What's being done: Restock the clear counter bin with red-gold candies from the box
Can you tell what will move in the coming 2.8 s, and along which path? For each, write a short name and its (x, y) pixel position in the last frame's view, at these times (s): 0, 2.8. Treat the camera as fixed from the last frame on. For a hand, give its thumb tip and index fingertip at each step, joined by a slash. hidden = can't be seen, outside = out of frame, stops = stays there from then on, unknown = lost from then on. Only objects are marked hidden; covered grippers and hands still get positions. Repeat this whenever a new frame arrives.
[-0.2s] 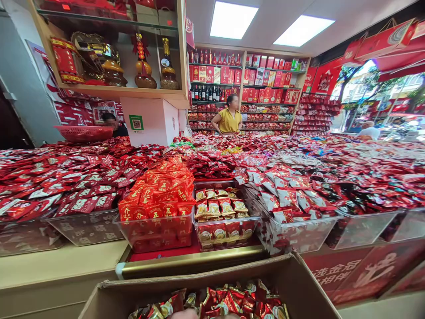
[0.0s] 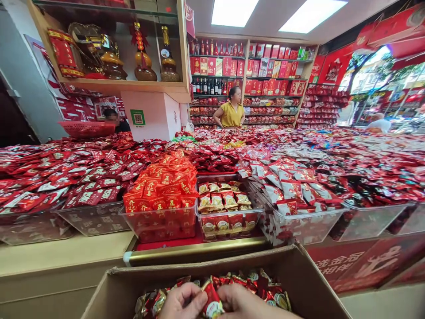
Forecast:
red-gold wrapped candy: (212, 300) (204, 206)
right hand: outside (207, 209)/(213, 212)

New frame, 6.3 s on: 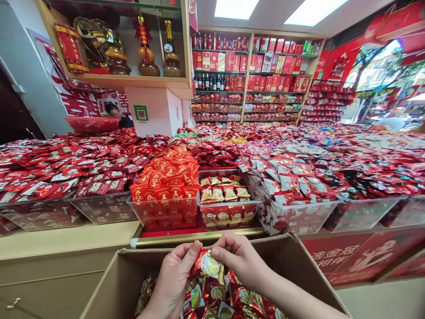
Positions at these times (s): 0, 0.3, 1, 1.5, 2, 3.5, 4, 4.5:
red-gold wrapped candy: (208, 264) (206, 267) (226, 172) (225, 187) (224, 190) (226, 191) hidden hidden
left hand: (201, 245)/(201, 251) (219, 274)/(208, 244) (229, 200)/(221, 206) (231, 196)/(223, 208) (221, 200)/(217, 201) (235, 198)/(224, 201) (237, 198)/(222, 209) (236, 200)/(219, 208)
right hand: (210, 253)/(214, 259) (213, 269)/(208, 251) (230, 178)/(228, 178) (228, 197)/(223, 196) (235, 199)/(227, 199) unknown

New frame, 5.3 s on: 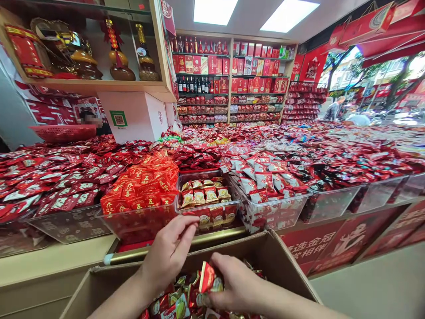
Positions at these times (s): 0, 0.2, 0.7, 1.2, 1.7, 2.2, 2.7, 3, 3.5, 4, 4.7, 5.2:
red-gold wrapped candy: (209, 281) (202, 260) (196, 267) (198, 269) (209, 260) (219, 189) hidden hidden hidden hidden hidden hidden
left hand: (199, 226)/(204, 219) (206, 263)/(207, 255) (199, 272)/(201, 269) (199, 279)/(205, 266) (209, 283)/(215, 288) (215, 200)/(213, 208) (218, 200)/(217, 203) (217, 201)/(216, 203) (206, 204)/(207, 204) (207, 205)/(205, 204) (210, 207)/(207, 206) (212, 206)/(211, 206)
right hand: (210, 305)/(211, 279) (201, 282)/(208, 264) (203, 269)/(207, 277) (210, 257)/(205, 245) (219, 244)/(218, 245) (221, 183)/(216, 182) (220, 199)/(215, 199) (222, 198)/(219, 200) (220, 203)/(212, 201) (222, 208)/(216, 204) (221, 202)/(217, 203) (223, 204)/(221, 202)

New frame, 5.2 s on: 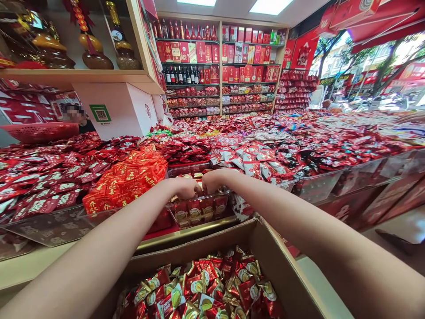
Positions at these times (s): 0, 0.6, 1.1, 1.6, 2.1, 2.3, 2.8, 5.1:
red-gold wrapped candy: hidden hidden hidden hidden (189, 289) (184, 272) (192, 272) (205, 185)
left hand: (200, 200)/(200, 200) (204, 200)/(203, 200) (198, 189)/(204, 188) unknown
right hand: (211, 197)/(210, 195) (213, 195)/(210, 193) (213, 237)/(212, 238) (240, 294)/(233, 295) (198, 276)/(195, 280) (189, 260)/(193, 263) (200, 260)/(200, 265) (222, 192)/(220, 193)

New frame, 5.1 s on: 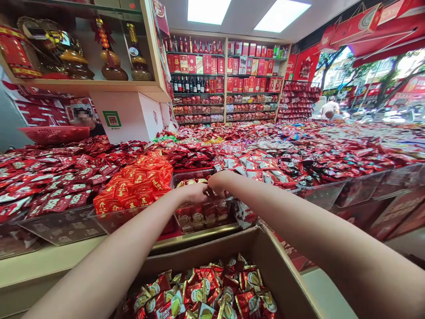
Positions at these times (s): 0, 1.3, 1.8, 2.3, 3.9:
right hand: (226, 198)/(224, 199) (224, 193)/(222, 196) (222, 198)/(220, 200) (222, 190)/(220, 190) (221, 194)/(219, 196)

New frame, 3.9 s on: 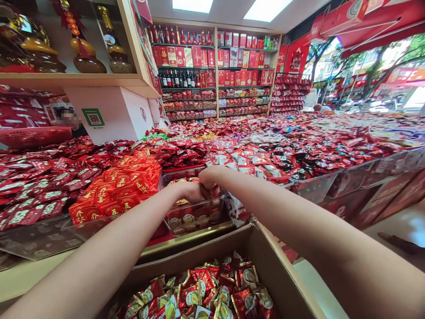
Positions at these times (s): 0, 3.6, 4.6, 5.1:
left hand: (213, 207)/(207, 209) (209, 212)/(215, 210) (200, 207)/(200, 205) (201, 207)/(198, 209)
right hand: (213, 194)/(210, 196) (211, 202)/(213, 200) (217, 199)/(215, 200) (214, 209)/(211, 206)

